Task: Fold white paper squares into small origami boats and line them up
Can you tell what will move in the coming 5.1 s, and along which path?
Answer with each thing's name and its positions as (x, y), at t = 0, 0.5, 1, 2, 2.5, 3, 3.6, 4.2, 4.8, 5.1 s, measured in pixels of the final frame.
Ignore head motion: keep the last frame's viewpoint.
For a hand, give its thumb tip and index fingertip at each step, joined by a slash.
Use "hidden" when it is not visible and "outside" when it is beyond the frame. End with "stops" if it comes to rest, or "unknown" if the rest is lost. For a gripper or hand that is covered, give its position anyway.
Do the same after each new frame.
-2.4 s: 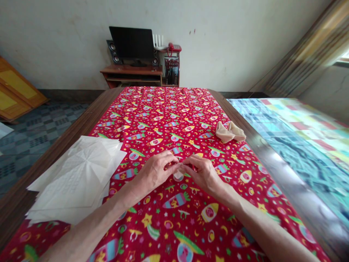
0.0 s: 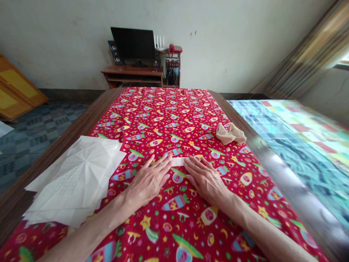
folded paper boat: (178, 162) (178, 162) (176, 167) (174, 173) (177, 173) (175, 168) (190, 153) (226, 131) (225, 132) (224, 133)
left hand: (167, 175)/(175, 164) (165, 163)/(171, 162) (163, 160)/(170, 155) (173, 166)/(175, 170) (171, 172)/(177, 167) (178, 163)/(177, 163) (170, 161)/(170, 149) (169, 164)/(177, 162) stops
right hand: (188, 175)/(181, 164) (189, 161)/(187, 153) (187, 166)/(189, 168) (179, 168)/(182, 174) (182, 168)/(184, 174) (181, 170)/(179, 162) (198, 153)/(195, 156) (233, 126)/(232, 128) (231, 128)/(230, 130) (227, 129)/(226, 132)

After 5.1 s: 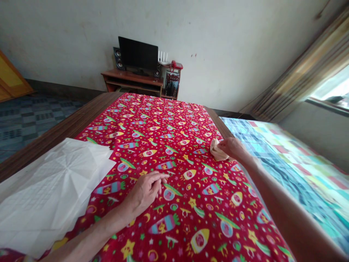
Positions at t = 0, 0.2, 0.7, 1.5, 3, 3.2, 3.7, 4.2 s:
creased white paper sheet: (67, 168) (67, 168) (67, 168) (67, 168) (87, 169) (114, 169) (132, 172) (133, 173)
left hand: (163, 179)/(170, 178) (162, 179)/(170, 178) (162, 180)/(170, 179) (121, 175)/(129, 164) (77, 198)/(84, 197) (115, 189)/(118, 194) (140, 210)/(141, 183) (141, 217)/(141, 186)
right hand: (221, 146)/(220, 148) (220, 147)/(221, 151) (220, 147)/(220, 149) (186, 181)/(189, 185) (187, 182)/(189, 186) (187, 182)/(189, 186) (187, 182)/(190, 187) (156, 194)/(151, 193)

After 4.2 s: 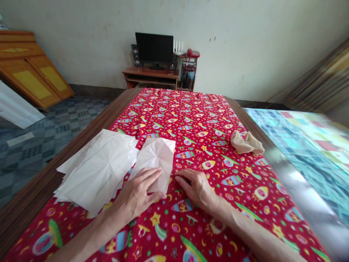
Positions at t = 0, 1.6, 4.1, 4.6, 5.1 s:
creased white paper sheet: (156, 159) (183, 163) (184, 167) (188, 174) (189, 167)
creased white paper sheet: hidden (155, 162) (101, 161) stops
right hand: (177, 178)/(172, 177) (206, 179)/(200, 177) (210, 185)/(202, 183) (206, 195)/(196, 186) (202, 173)/(207, 183)

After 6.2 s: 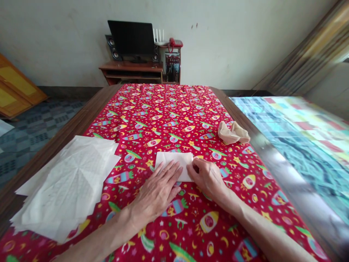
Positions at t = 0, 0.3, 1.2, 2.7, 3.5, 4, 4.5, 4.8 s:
creased white paper sheet: (175, 165) (175, 166) (175, 165) (175, 166) (175, 165) (176, 159) (171, 169) (167, 167)
left hand: (180, 188)/(185, 169) (180, 187)/(184, 169) (179, 186)/(185, 170) (181, 196)/(185, 177) (172, 183)/(178, 173) (162, 172)/(169, 168) (158, 193)/(168, 182) (157, 193)/(168, 182)
right hand: (190, 166)/(196, 173) (191, 166)/(196, 173) (192, 165)/(193, 166) (196, 198)/(187, 184) (192, 185)/(184, 177) (188, 180)/(183, 174) (179, 196)/(176, 194) (180, 178)/(182, 183)

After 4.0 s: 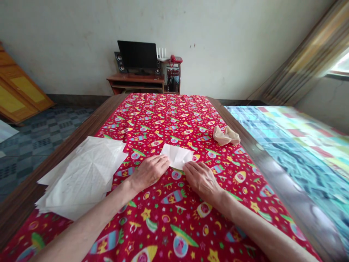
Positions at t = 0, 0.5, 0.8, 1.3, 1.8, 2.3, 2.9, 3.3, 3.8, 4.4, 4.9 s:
creased white paper sheet: (177, 156) (172, 164) (169, 163) (167, 162) (168, 162) (172, 172) (171, 172) (171, 170) (172, 170) stops
left hand: (165, 167)/(170, 164) (161, 185)/(170, 176) (160, 184)/(169, 175) (157, 186)/(168, 174) (160, 186)/(169, 172) (160, 179)/(165, 180) (158, 182)/(160, 184) (159, 173)/(156, 179) (162, 172)/(166, 159) (169, 187)/(177, 175) (171, 187)/(178, 173)
right hand: (187, 174)/(183, 170) (179, 186)/(176, 185) (180, 172)/(181, 177) (178, 166)/(181, 170) (179, 167)/(181, 171) (186, 183)/(182, 183) (182, 182)/(181, 186) (180, 168)/(188, 176) (180, 166)/(186, 174) (181, 166)/(186, 174) (179, 184)/(172, 170)

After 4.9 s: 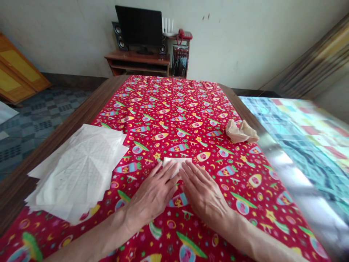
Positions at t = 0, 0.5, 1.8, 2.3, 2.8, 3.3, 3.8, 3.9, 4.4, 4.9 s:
creased white paper sheet: (178, 166) (178, 169) (178, 168) (179, 170) (169, 152) (179, 159) (177, 156) stops
left hand: (177, 188)/(185, 173) (164, 189)/(175, 177) (161, 170)/(163, 167) (169, 176)/(167, 179) (162, 167)/(168, 167) (174, 172)/(174, 173) (171, 173)/(175, 167) (170, 174)/(176, 167) (168, 175)/(177, 169) (174, 177)/(181, 169)
right hand: (187, 186)/(179, 170) (188, 198)/(183, 176) (195, 193)/(187, 181) (199, 190)/(196, 172) (188, 158)/(183, 158) (194, 177)/(188, 170) (187, 164)/(190, 169) stops

